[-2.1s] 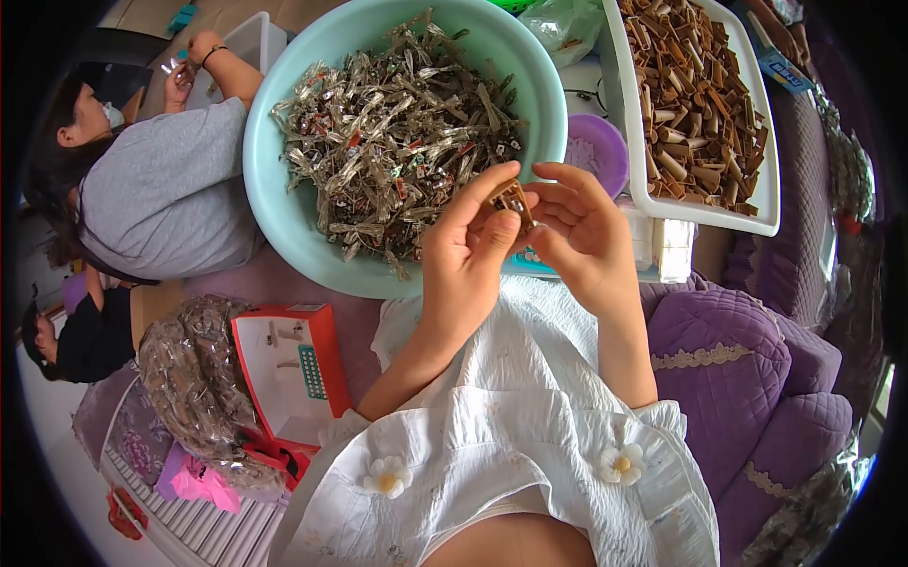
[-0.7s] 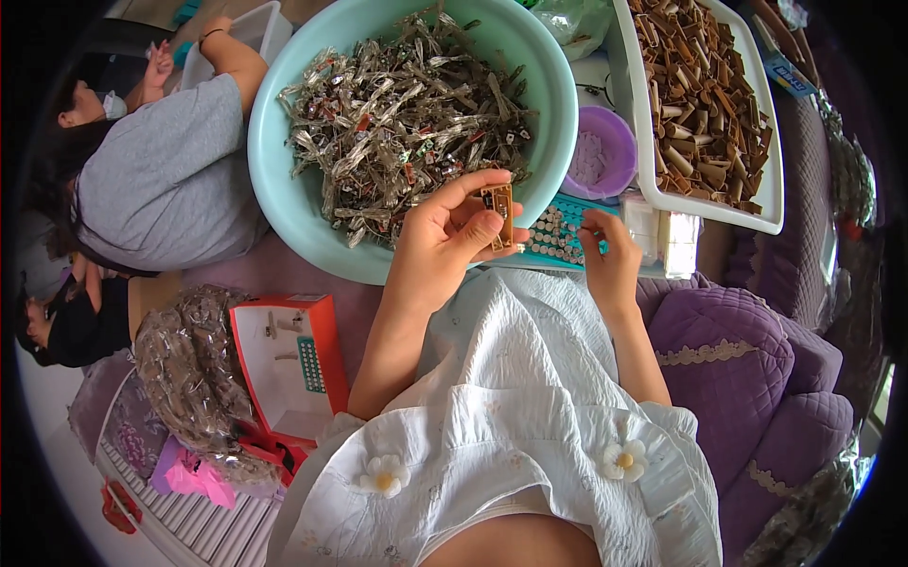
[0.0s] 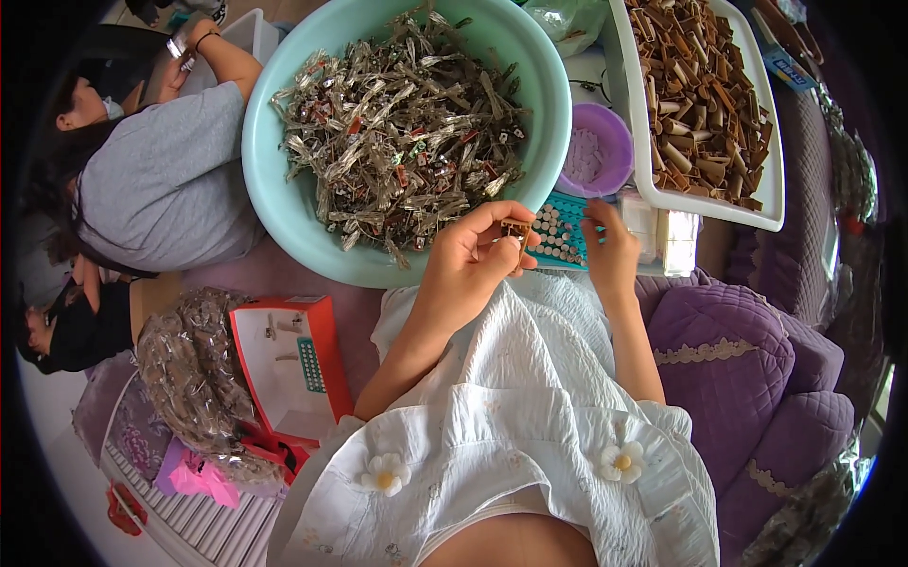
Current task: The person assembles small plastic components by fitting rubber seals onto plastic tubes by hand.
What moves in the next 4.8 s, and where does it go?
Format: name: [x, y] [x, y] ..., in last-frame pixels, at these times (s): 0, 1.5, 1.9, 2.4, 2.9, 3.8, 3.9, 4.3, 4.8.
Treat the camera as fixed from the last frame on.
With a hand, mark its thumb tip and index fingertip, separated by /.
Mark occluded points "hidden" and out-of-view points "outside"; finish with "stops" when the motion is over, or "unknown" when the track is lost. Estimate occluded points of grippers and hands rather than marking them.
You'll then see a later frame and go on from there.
brown plastic half-tube casing: [515, 238] [538, 246] [501, 238] [523, 246] [538, 250] [558, 236] [559, 235] [567, 226] [581, 235]
left hand: [514, 238]/[527, 215] [536, 257]/[545, 229] [502, 235]/[513, 214] [526, 252]/[534, 228] [542, 266]/[551, 240] [560, 247]/[569, 228] [561, 246]/[570, 228] [574, 230]/[581, 214] [583, 242]/[585, 222]
right hand: [592, 220]/[597, 206] [578, 254]/[579, 244] [570, 227]/[569, 214] [579, 243]/[585, 231] [559, 264]/[563, 249] [570, 250]/[547, 223] [569, 247]/[548, 220] [584, 228]/[587, 220] [593, 240]/[595, 218]

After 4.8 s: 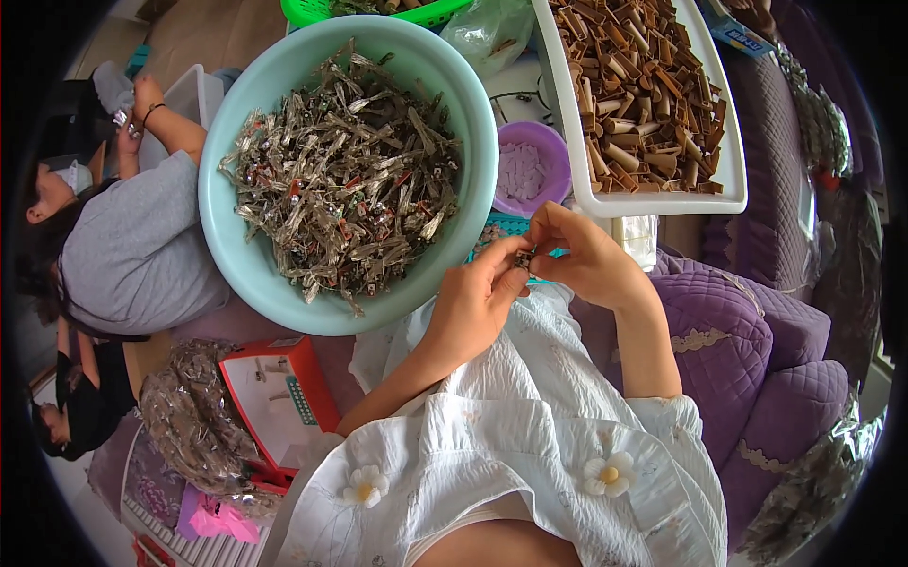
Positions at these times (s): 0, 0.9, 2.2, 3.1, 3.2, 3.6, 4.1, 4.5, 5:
brown plastic half-tube casing: [524, 261] [463, 246] [452, 240] [434, 256] [398, 258] [365, 277] [374, 268] [426, 246] [449, 249]
brown plastic half-tube cover: hidden hidden [482, 237] [443, 254] [406, 257] [372, 277] [379, 267] [432, 245] [455, 249]
bundled silver wire string light: hidden hidden hidden hidden [443, 240] [441, 289] [440, 279] hidden hidden
small translucent plastic tab: hidden hidden hidden hidden hidden hidden hidden [546, 162] [458, 213]
left hand: [525, 269]/[527, 246] [457, 229]/[473, 206] [459, 259]/[450, 208] [439, 272]/[451, 228] [369, 267]/[414, 222] [309, 254]/[383, 284] [330, 240]/[391, 268] [389, 234]/[429, 210] [407, 230]/[452, 217]
right hand: [536, 264]/[536, 242] [619, 115]/[609, 98] [481, 262]/[491, 223] [468, 267]/[471, 245] [499, 231]/[499, 220] [526, 172]/[521, 169] [526, 161]/[521, 159] [554, 167]/[544, 161] [470, 204]/[474, 202]

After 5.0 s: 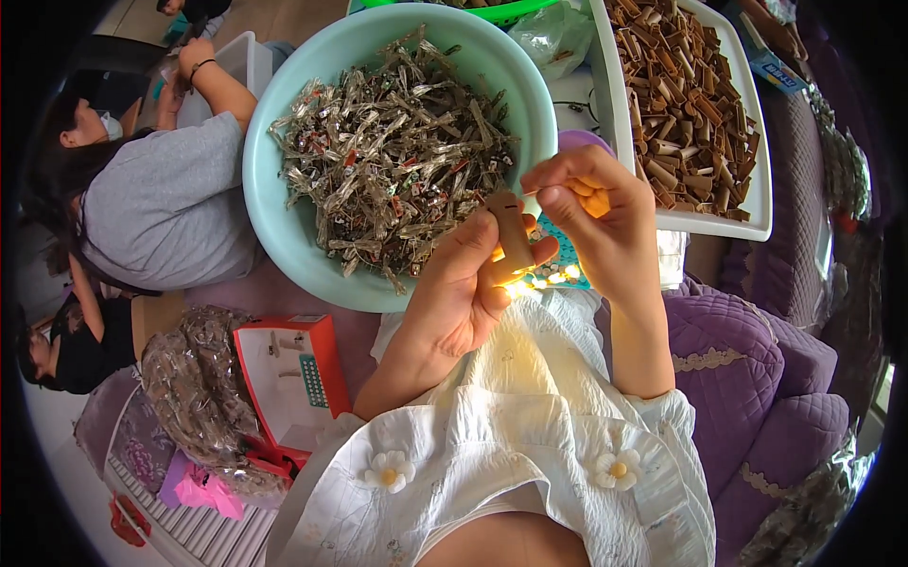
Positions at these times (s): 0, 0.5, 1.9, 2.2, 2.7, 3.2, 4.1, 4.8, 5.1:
brown plastic half-tube casing: [509, 232] [522, 236] [576, 265] [559, 294] hidden hidden hidden hidden hidden
brown plastic half-tube cover: [515, 232] [528, 236] [582, 265] [565, 294] hidden hidden hidden hidden hidden
bundled silver wire string light: hidden hidden [590, 183] [548, 210] hidden hidden hidden hidden hidden
brown plastic half-tube casing: hidden hidden hidden hidden hidden hidden [708, 190] [530, 191] [535, 211]
bundled silver wire string light: hidden hidden hidden hidden hidden hidden [430, 119] [518, 198] [519, 218]
left hand: [474, 207]/[513, 203] [492, 208]/[528, 202] [563, 346]/[521, 303] [590, 316]/[584, 250] [473, 191]/[466, 149] [439, 216]/[439, 186] [442, 138]/[433, 114] [520, 211]/[505, 169] [525, 226]/[515, 170]
right hand: [542, 189]/[545, 187] [543, 193]/[541, 193] [595, 266]/[535, 257] [543, 299]/[526, 277] outside [672, 187]/[675, 178] [697, 191]/[701, 173] [530, 215]/[528, 190] [535, 231]/[540, 204]

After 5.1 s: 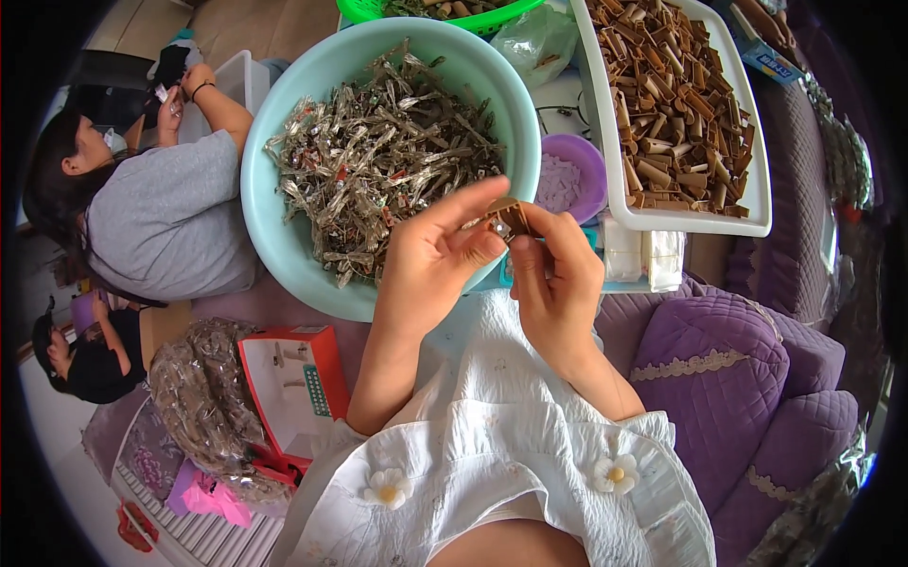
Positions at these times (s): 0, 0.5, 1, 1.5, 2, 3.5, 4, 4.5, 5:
brown plastic half-tube casing: [514, 218] [489, 241] [489, 250] [495, 248] [516, 239] [529, 263] [513, 292] stops
bundled silver wire string light: [497, 227] [483, 247] [489, 253] [491, 252] [510, 237] [528, 255] [513, 280] hidden hidden
left hand: [501, 234]/[492, 179] [500, 263]/[501, 209] [493, 277]/[501, 224] [501, 255]/[494, 223] [501, 236]/[504, 215] [535, 267]/[529, 225] [515, 295]/[520, 252] [521, 290]/[528, 263] [518, 295]/[527, 273]
right hand: [515, 239]/[519, 212] [504, 260]/[504, 235] [502, 259]/[490, 262] [514, 259]/[511, 236] [549, 273]/[560, 260] [574, 281]/[583, 257] [574, 283]/[581, 266] [570, 283]/[576, 267] [564, 273]/[564, 256]

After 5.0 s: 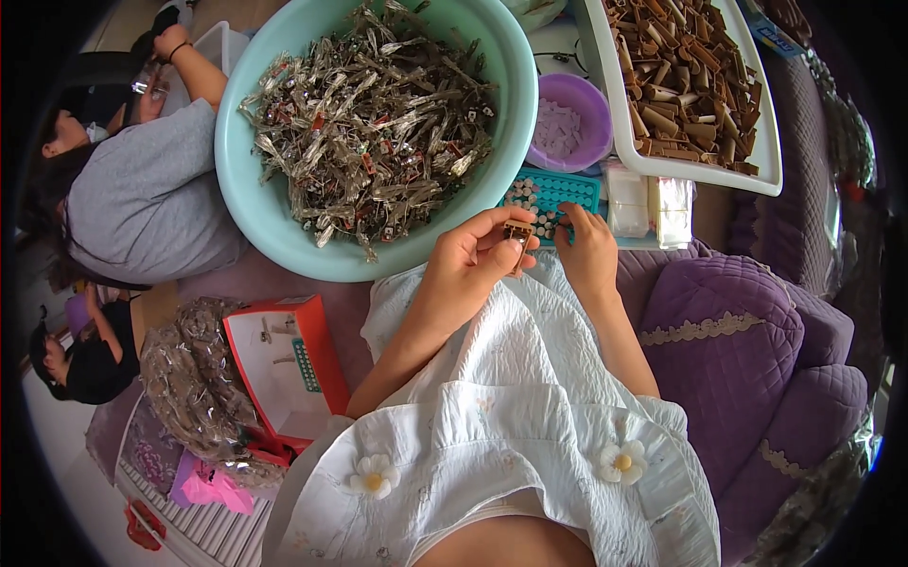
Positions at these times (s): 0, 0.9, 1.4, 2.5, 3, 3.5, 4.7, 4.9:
brown plastic half-tube casing: [516, 241] [508, 233] [525, 240] [503, 214] [515, 174] [502, 171] [485, 186] [415, 175]
bundled silver wire string light: hidden hidden hidden [525, 251] [544, 220] hidden hidden hidden
brown plastic half-tube cover: hidden hidden hidden hidden [726, 46] [572, 159] [495, 183] [425, 173]
left hand: [518, 242]/[528, 219] [514, 230]/[524, 210] [526, 248]/[531, 218] [497, 199]/[520, 177] [492, 164]/[508, 132] [489, 171]/[485, 132] [491, 191]/[490, 156] [400, 179]/[428, 143]
right hand: [567, 226]/[566, 208] [583, 234]/[587, 222] [566, 236]/[579, 220] [724, 88]/[723, 76] [728, 63]/[727, 48] [583, 179]/[562, 130] [490, 210]/[487, 181] [504, 180]/[506, 154]

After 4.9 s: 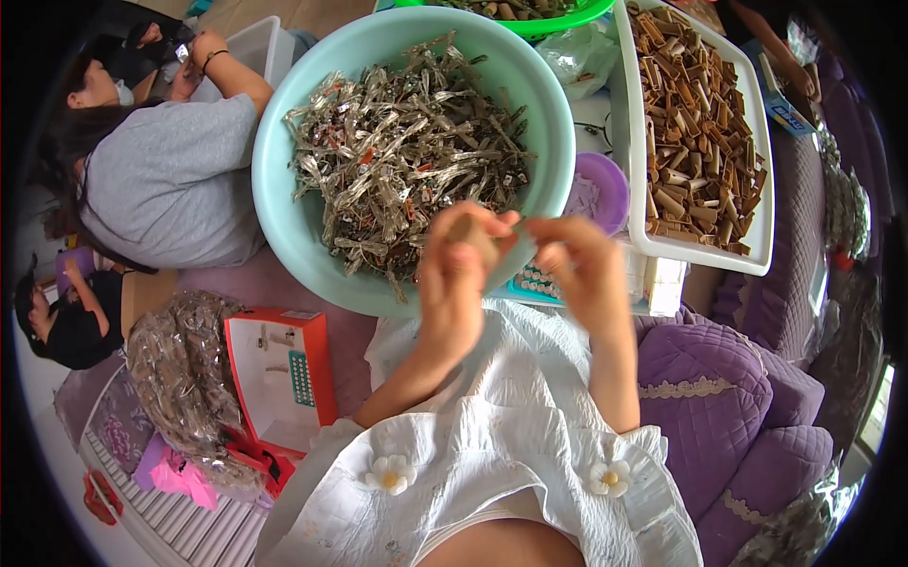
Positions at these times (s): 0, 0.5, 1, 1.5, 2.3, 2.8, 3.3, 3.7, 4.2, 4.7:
brown plastic half-tube casing: [470, 241] [418, 254] [431, 254] [442, 250] [442, 250] [533, 235] [512, 214] [512, 262] [525, 246] [537, 257]
brown plastic half-tube cover: [478, 241] [425, 253] [437, 252] [448, 249] [448, 250] [539, 237] [518, 215] [518, 263] [531, 246] [542, 257]
small translucent plastic tab: hidden hidden hidden hidden [606, 199] [607, 208] [580, 226] [564, 248] [552, 233] [553, 237]
left hand: [460, 244]/[483, 211] [366, 222]/[434, 264] [387, 216]/[446, 261] [407, 213]/[456, 258] [406, 213]/[457, 255] [571, 245]/[560, 230] [504, 198]/[541, 194] [568, 265]/[536, 235] [496, 222]/[541, 211] [516, 224]/[562, 229]
right hand: [536, 251]/[541, 227] [580, 199]/[576, 199] [581, 202]/[577, 197] [576, 191]/[577, 190] [621, 196]/[617, 187] [621, 196]/[609, 198] [589, 235]/[574, 220] [585, 246]/[579, 221] [597, 224]/[595, 221] [571, 239]/[571, 234]

